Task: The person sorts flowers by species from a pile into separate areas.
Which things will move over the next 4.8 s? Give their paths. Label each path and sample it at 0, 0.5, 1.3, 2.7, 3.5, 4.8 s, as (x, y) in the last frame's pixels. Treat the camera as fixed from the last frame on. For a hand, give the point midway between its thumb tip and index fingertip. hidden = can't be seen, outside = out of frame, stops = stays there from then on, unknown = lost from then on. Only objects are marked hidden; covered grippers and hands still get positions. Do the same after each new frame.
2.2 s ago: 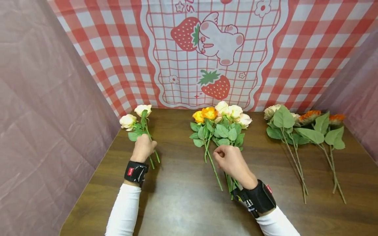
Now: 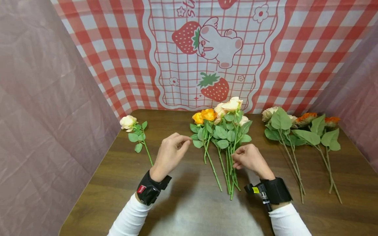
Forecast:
pale peach rose: (236, 131) (238, 133) (241, 134) (252, 138) stops
cream and pink rose: (139, 137) (139, 137) (139, 137) (139, 136) (139, 136) (182, 103)
left hand: (194, 141) (193, 141) (192, 144) (150, 149) (151, 150) (191, 140)
right hand: (235, 156) (240, 161) (244, 158) (245, 147) (244, 153) (222, 153)

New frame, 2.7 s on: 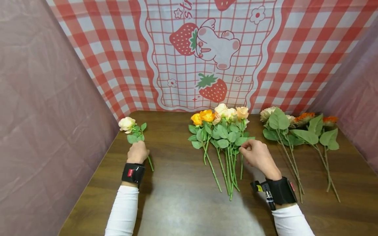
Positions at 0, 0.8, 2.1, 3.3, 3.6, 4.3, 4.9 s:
cream and pink rose: (138, 138) (137, 137) (180, 104) (228, 116) (244, 126) (240, 135) (240, 135)
left hand: (149, 151) (149, 152) (189, 141) (210, 154) (211, 155) (211, 158) (211, 158)
right hand: (243, 147) (243, 153) (220, 154) (230, 154) (242, 154) (245, 164) (247, 160)

